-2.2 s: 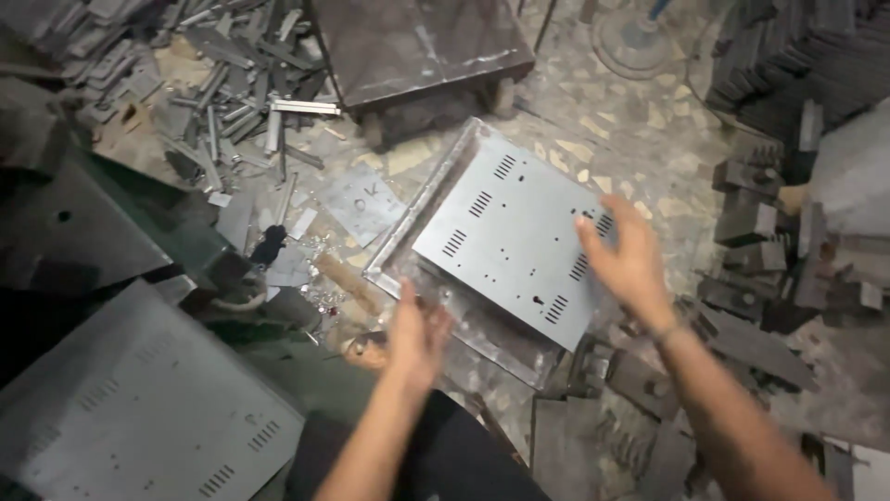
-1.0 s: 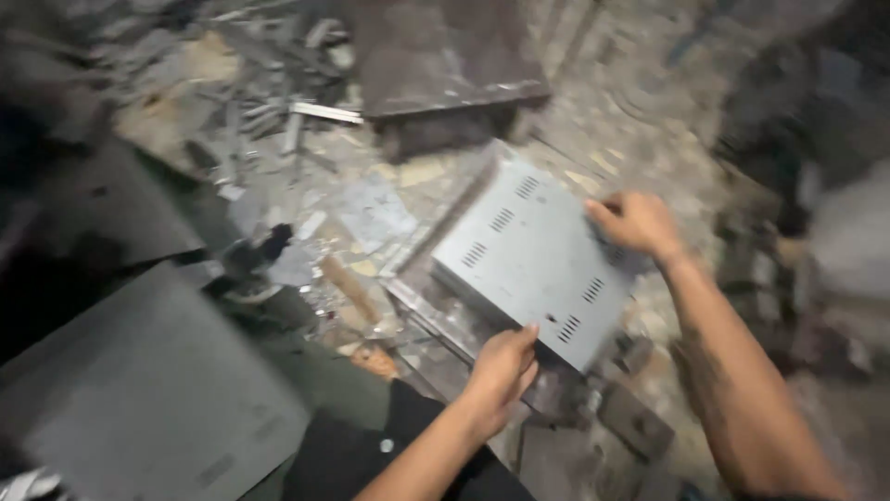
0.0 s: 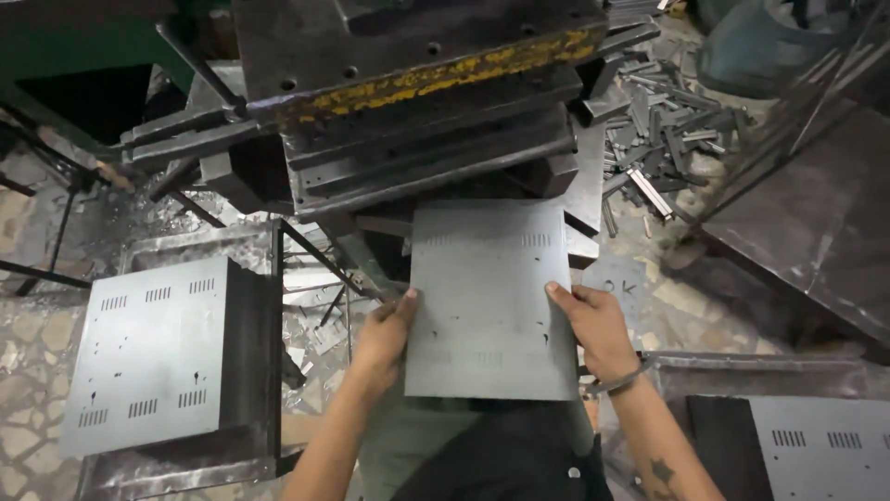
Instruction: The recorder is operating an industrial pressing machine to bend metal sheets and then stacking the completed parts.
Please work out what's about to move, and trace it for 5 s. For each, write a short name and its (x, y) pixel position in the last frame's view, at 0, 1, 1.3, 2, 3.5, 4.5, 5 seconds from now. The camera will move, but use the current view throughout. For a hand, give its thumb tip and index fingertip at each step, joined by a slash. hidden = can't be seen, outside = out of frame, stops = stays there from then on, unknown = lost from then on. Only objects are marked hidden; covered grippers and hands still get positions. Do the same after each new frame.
bunch of slotted grey metal sheets: (489, 301) (487, 310) (487, 312) (495, 345) (803, 467) (830, 468) (868, 473)
left hand: (413, 291)/(416, 307) (417, 266)/(417, 250) (422, 278)/(410, 243) (404, 357)/(409, 337) (738, 448)/(720, 454) (722, 364)/(698, 347) (745, 368)/(726, 347)
right hand: (550, 288)/(557, 297) (563, 269)/(564, 262) (564, 273)/(564, 264) (575, 370)/(567, 346) outside outside outside

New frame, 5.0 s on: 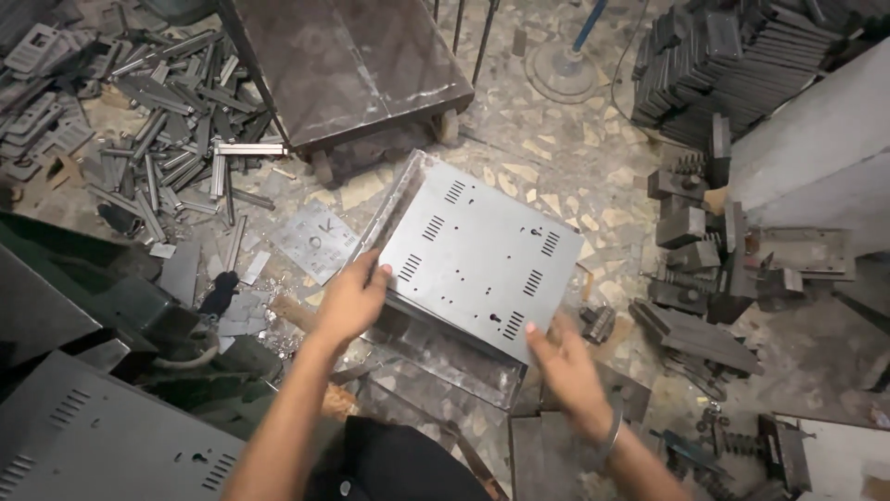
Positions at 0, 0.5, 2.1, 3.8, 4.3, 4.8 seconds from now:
bunch of slotted grey metal sheets: (478, 260) (468, 278) (558, 272) hidden hidden hidden
left hand: (384, 271)/(373, 259) (354, 288)/(381, 298) (400, 440)/(402, 420) outside outside outside
right hand: (531, 323)/(561, 297) (461, 172)/(469, 169) (470, 328)/(476, 299) unknown

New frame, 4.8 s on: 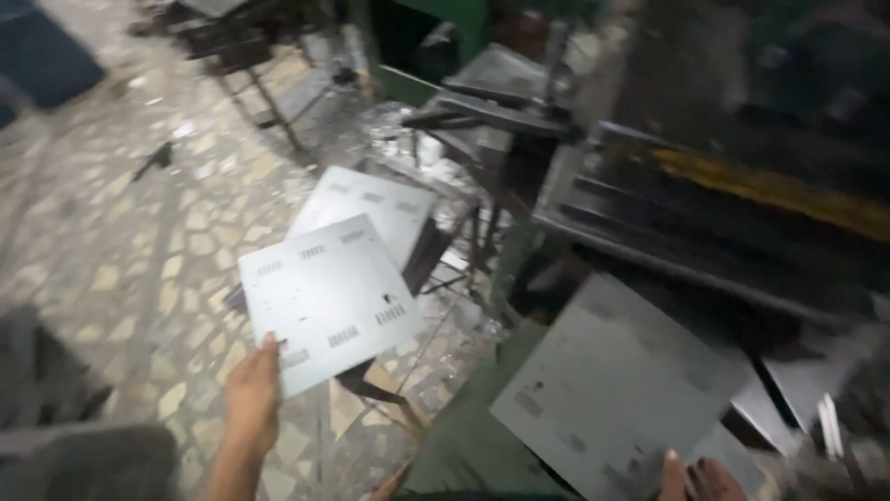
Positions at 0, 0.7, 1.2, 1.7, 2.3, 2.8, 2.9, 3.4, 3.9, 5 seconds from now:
slotted grey metal sheet: (328, 303) (762, 332) (785, 284) (807, 296) (728, 266) (736, 267) (737, 268) (738, 267) (742, 266) (749, 299)
left hand: (268, 344)/(287, 354) (609, 306)/(615, 315) (655, 255)/(643, 261) (674, 267)/(680, 278) (596, 243)/(601, 250) (600, 240)/(604, 249) (600, 240)/(606, 249) (600, 239)/(606, 248) (601, 237)/(607, 246) (589, 281)/(594, 278)
right hand: (676, 462)/(704, 468) (723, 410)/(692, 399) (771, 300)/(765, 301) (815, 319)/(816, 319) (737, 290)/(729, 294) (739, 289)/(735, 298) (740, 289)/(734, 298) (741, 288)/(734, 297) (739, 285)/(734, 295) (738, 331)/(715, 345)

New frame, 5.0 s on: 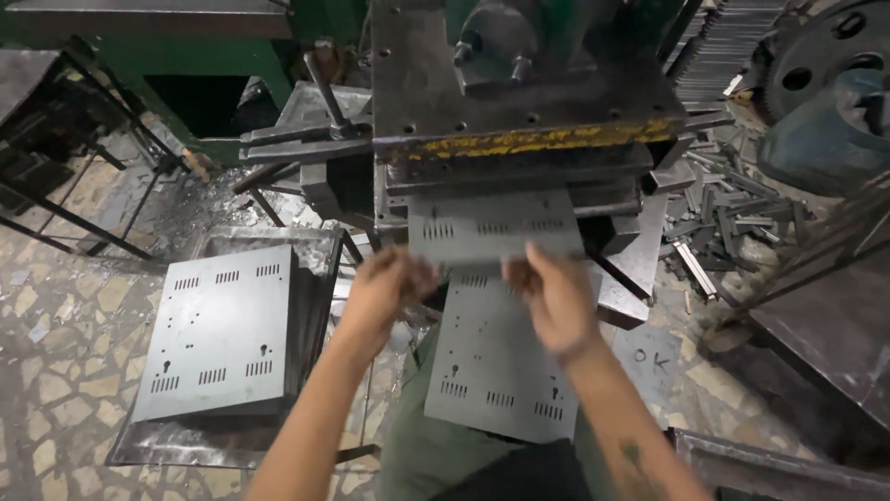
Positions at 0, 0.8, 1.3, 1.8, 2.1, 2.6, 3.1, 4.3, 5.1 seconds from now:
slotted grey metal sheet: (494, 225) (481, 352) stops
slotted grey metal sheet: (217, 331) (219, 334) (209, 345) (191, 373) (313, 329) (502, 246) (523, 198) (489, 202) (496, 211)
left hand: (413, 264)/(420, 259) (200, 288)/(196, 290) (201, 383)/(137, 410) (151, 436)/(179, 443) (251, 397)/(274, 393) (432, 273)/(444, 275) (450, 223)/(462, 225) (412, 230)/(423, 232) (417, 221)/(424, 225)
right hand: (532, 247)/(523, 266) (553, 455)/(528, 461) unknown

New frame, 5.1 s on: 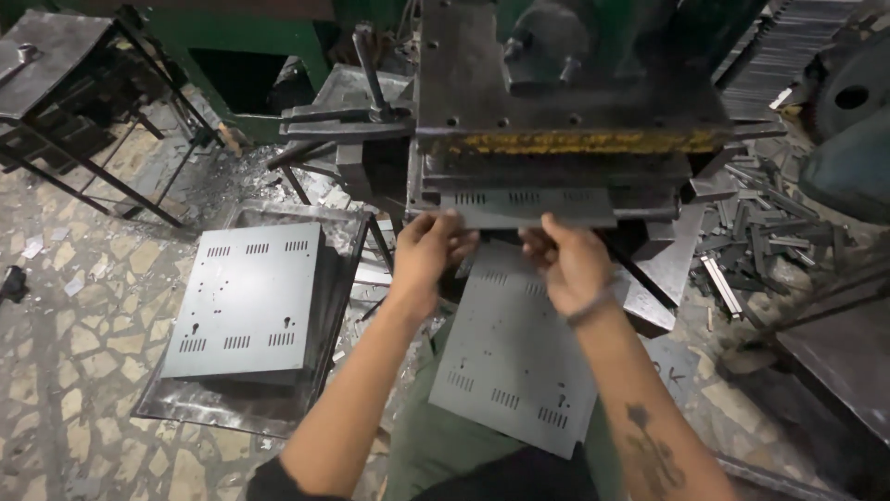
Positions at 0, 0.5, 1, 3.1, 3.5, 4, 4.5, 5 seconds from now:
slotted grey metal sheet: (528, 207) (531, 365) (531, 357) stops
slotted grey metal sheet: (245, 299) (245, 299) (245, 299) (245, 299) (238, 325) (226, 385) (394, 289) (550, 244)
left hand: (450, 211)/(456, 216) (439, 422)/(434, 419) (463, 347)/(460, 330) (108, 484)/(147, 470) (221, 320)/(181, 321) (199, 494)/(201, 445) (341, 362)/(342, 333) (469, 259)/(480, 257)
right hand: (546, 211)/(547, 226) (533, 475)/(535, 450) (603, 406)/(626, 388) (661, 337)/(637, 326) (619, 342)/(595, 340) (588, 372)/(573, 373) (493, 433)/(483, 399) (590, 305)/(584, 309)

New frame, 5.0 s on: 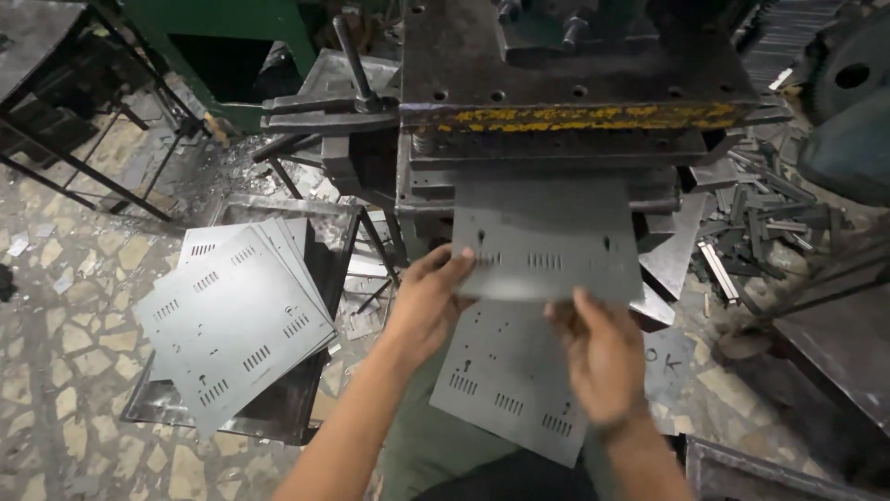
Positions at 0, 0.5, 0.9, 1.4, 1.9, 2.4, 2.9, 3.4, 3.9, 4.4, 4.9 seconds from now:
slotted grey metal sheet: (545, 237) (556, 186) (596, 190) (526, 190) (530, 195) (552, 233) (552, 352) (516, 366) stops
slotted grey metal sheet: (234, 327) (234, 327) (234, 327) (234, 327) (234, 327) (234, 327) (234, 327) (215, 344) (202, 343) (553, 259) (573, 193)
left hand: (463, 252)/(475, 250) (477, 204)/(478, 211) (513, 208)/(523, 213) (443, 212)/(453, 216) (445, 207)/(457, 212) (459, 260)/(463, 256) (441, 384)/(442, 386) (195, 370)/(141, 389) (97, 399)/(112, 386) (457, 256)/(475, 248) (491, 211)/(494, 213)
right hand: (586, 298)/(579, 301) (584, 198)/(588, 200) (623, 195)/(634, 196) (553, 205)/(562, 213) (557, 202)/(569, 212) (564, 272)/(548, 281) (546, 462)/(524, 458) (553, 434)/(532, 436) (528, 428)/(505, 429) (590, 318)/(572, 320) (597, 201)/(593, 206)

